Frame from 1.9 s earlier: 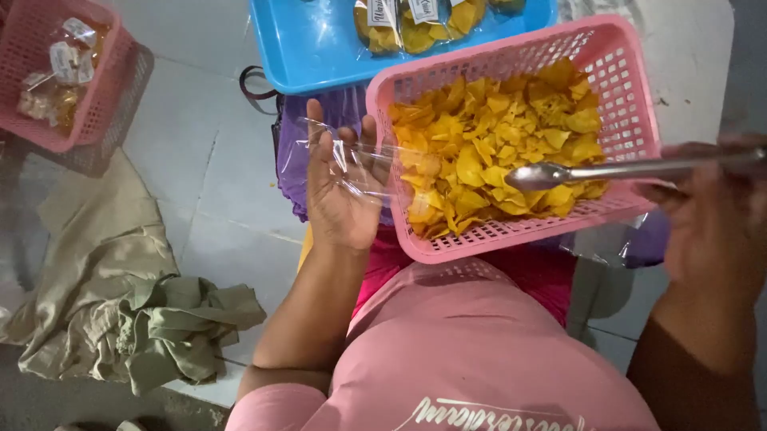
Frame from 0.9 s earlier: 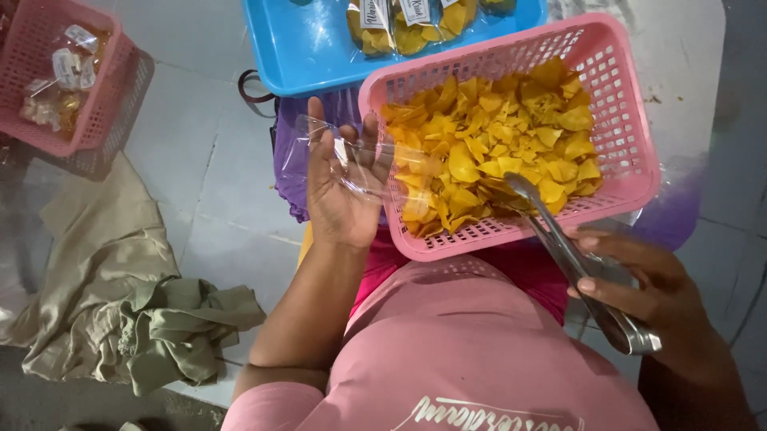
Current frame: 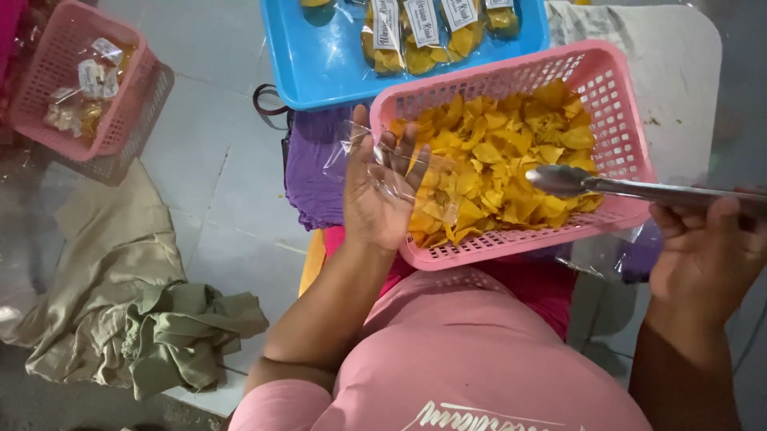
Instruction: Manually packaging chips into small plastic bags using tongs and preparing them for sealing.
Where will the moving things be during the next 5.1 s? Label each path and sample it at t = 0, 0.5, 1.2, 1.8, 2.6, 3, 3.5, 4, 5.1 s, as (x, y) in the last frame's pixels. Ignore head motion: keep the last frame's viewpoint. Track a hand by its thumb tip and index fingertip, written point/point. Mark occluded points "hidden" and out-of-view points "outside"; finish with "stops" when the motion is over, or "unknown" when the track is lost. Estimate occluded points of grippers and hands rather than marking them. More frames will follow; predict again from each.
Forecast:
metal tongs: (653, 192) (662, 199) (644, 166) (664, 126) (645, 131) (631, 170) (612, 184) (622, 205) (645, 212)
clear plastic bag for chips: (395, 174) (415, 175) (418, 160) (451, 154) (440, 148) (437, 159) (422, 149) (425, 151) (444, 138)
left hand: (367, 140)/(358, 110) (376, 137)/(375, 102) (404, 140)/(398, 102) (424, 129)/(449, 124) (431, 129)/(439, 104) (428, 130)/(440, 114) (444, 131)/(450, 114) (437, 132)/(483, 137) (448, 142)/(513, 144)
right hand: (729, 209)/(737, 190) (736, 199)/(713, 188) (718, 162)/(719, 138) (765, 111)/(746, 102) (732, 136)/(708, 129) (700, 168)/(689, 173) (656, 188)/(676, 188) (658, 221)/(695, 211) (680, 218)/(730, 218)

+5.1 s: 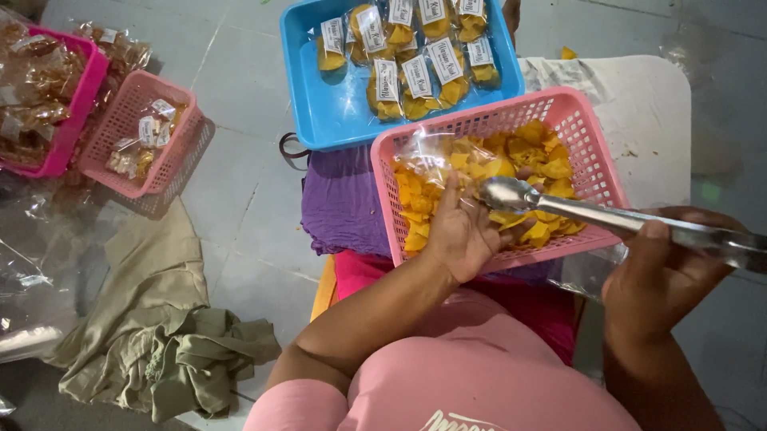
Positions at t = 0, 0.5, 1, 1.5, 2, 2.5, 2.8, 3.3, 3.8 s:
metal tongs: (623, 220) (621, 221) (628, 222) (645, 223) (655, 218) (629, 229) (620, 239) (651, 213) (626, 222)
clear plastic bag for chips: (446, 165) (449, 168) (454, 174) (465, 173) (464, 170) (463, 172) (463, 176) stops
left hand: (449, 169)/(507, 169) (461, 175)/(502, 162) (471, 180)/(524, 178) (462, 176)/(514, 167) (462, 179)/(486, 171) (466, 182)/(497, 185) (466, 186)/(478, 200) (459, 181)/(491, 162) (458, 179)/(491, 157)
right hand: (655, 224)/(694, 220) (642, 222)/(695, 211) (645, 226)/(695, 220) (722, 242)/(752, 223) (754, 243)/(747, 225) (671, 243)/(717, 233) (639, 247)/(691, 245) (751, 246)/(744, 226) (672, 224)/(677, 211)

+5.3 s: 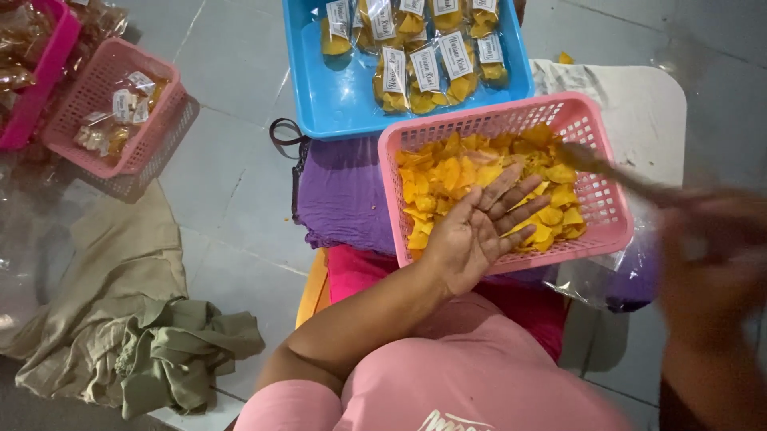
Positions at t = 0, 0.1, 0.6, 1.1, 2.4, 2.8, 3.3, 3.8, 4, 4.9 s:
metal tongs: (641, 187) (588, 245) hidden hidden (501, 208) (576, 190) (621, 202) (562, 229) (556, 218) (600, 189)
clear plastic bag for chips: (479, 171) (484, 173) (492, 181) (476, 187) (411, 146) (402, 160) (405, 165) stops
left hand: (477, 186)/(519, 168) (482, 183)/(526, 164) (502, 187)/(540, 166) (520, 207)/(547, 204) (372, 168)/(380, 175) (367, 186)/(373, 182) (370, 190)/(378, 186) (372, 191)/(375, 191) (370, 190)/(373, 187) (361, 187)/(380, 176)
right hand: (665, 211)/(707, 205) (575, 248)/(587, 244) (567, 242)/(591, 200) (507, 215)/(531, 179) (499, 256)/(483, 227) (577, 202)/(594, 183) (653, 216)/(679, 205) (567, 249)/(605, 256) (551, 241)/(598, 241) (627, 193)/(660, 192)

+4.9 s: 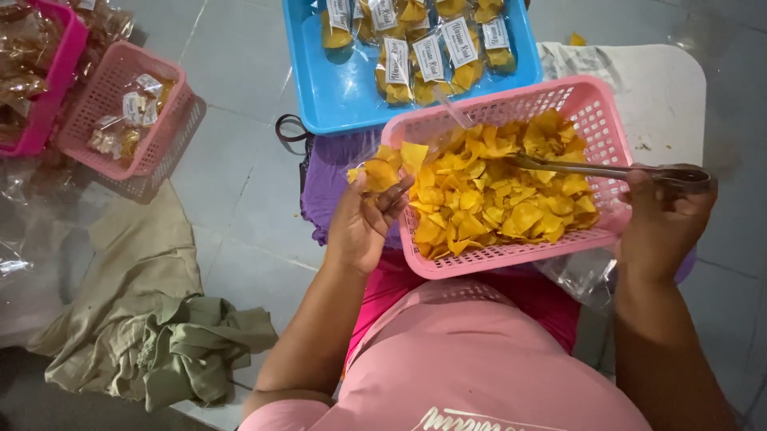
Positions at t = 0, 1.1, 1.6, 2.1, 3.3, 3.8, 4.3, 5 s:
metal tongs: (611, 171) (635, 115) hidden hidden (576, 243) stops
clear plastic bag for chips: (405, 156) (470, 202) (455, 181) (421, 164) (347, 104) (369, 98) (370, 110) (364, 108)
empty clear plastic bag: hidden hidden hidden hidden (682, 312) (701, 291) (619, 202) (658, 205)
left hand: (359, 178)/(380, 166) (421, 198)/(435, 180) (408, 193)/(424, 192) (379, 181)/(413, 190) (336, 152)/(351, 124) (361, 140)/(366, 112) (367, 148)/(373, 119) (360, 135)/(372, 109)
right hand: (641, 174)/(677, 172) (687, 64)/(684, 58) unknown

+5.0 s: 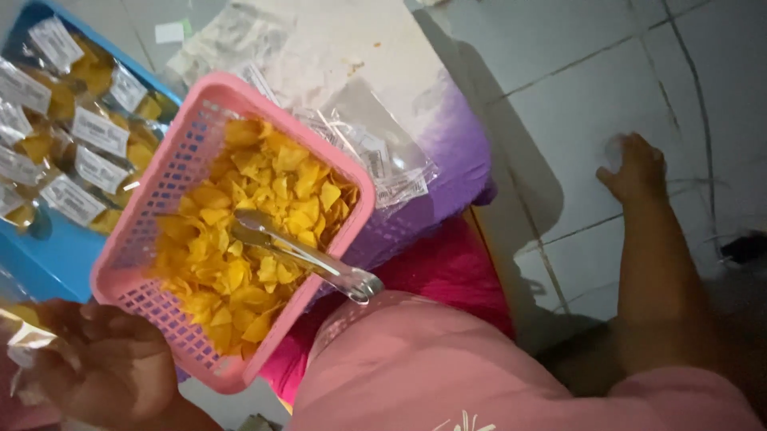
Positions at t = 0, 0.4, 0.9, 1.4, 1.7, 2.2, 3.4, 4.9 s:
metal tongs: (309, 255) (309, 255) (309, 255) (309, 255) (309, 255) (309, 255) (520, 116) hidden
clear plastic bag for chips: (22, 329) (32, 320) (76, 315) (121, 323) (161, 310) (168, 308) (177, 307) (260, 257)
empty clear plastic bag: (616, 153) (622, 156) (493, 97) (383, 123) (368, 139) (368, 139) (368, 139) hidden
left hand: (44, 353)/(43, 311) (57, 352)/(63, 317) (110, 355)/(112, 325) (131, 368)/(138, 341) (148, 365)/(142, 362) (148, 368)/(154, 336) (154, 367)/(157, 340) (219, 313)/(242, 277)
right hand: (601, 176)/(617, 140) (628, 150)/(626, 144) (533, 115)/(524, 106) (425, 130)/(410, 85) (457, 144)/(430, 109) (462, 178)/(439, 139) (628, 86)/(630, 85) unknown

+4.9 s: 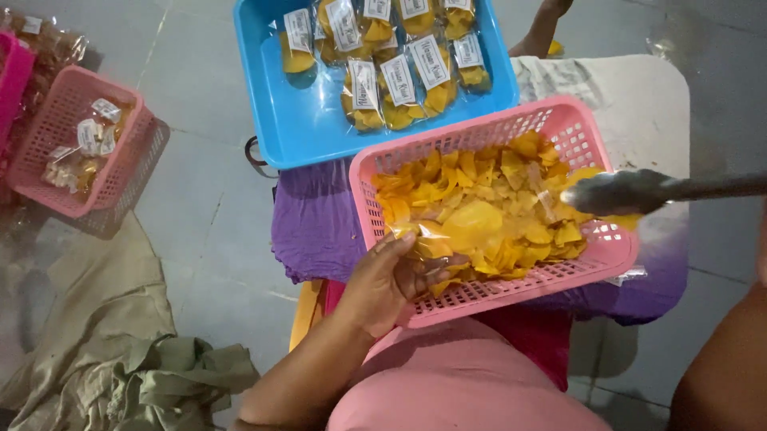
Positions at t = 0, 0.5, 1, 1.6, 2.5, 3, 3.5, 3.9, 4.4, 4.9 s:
metal tongs: hidden (647, 183) (634, 186) (647, 192) (535, 238) stops
clear plastic bag for chips: (473, 224) (471, 227) (469, 235) (464, 234) (459, 219) (508, 246) (518, 227) (478, 219) (444, 208) (434, 203)
left hand: (407, 237)/(426, 225) (412, 237)/(437, 222) (419, 235)/(447, 223) (421, 234)/(446, 222) (419, 225)/(455, 220) (453, 240)/(483, 234) (473, 265)/(489, 240) (434, 248)/(452, 247) (399, 220)/(423, 213) (395, 230)/(411, 218)

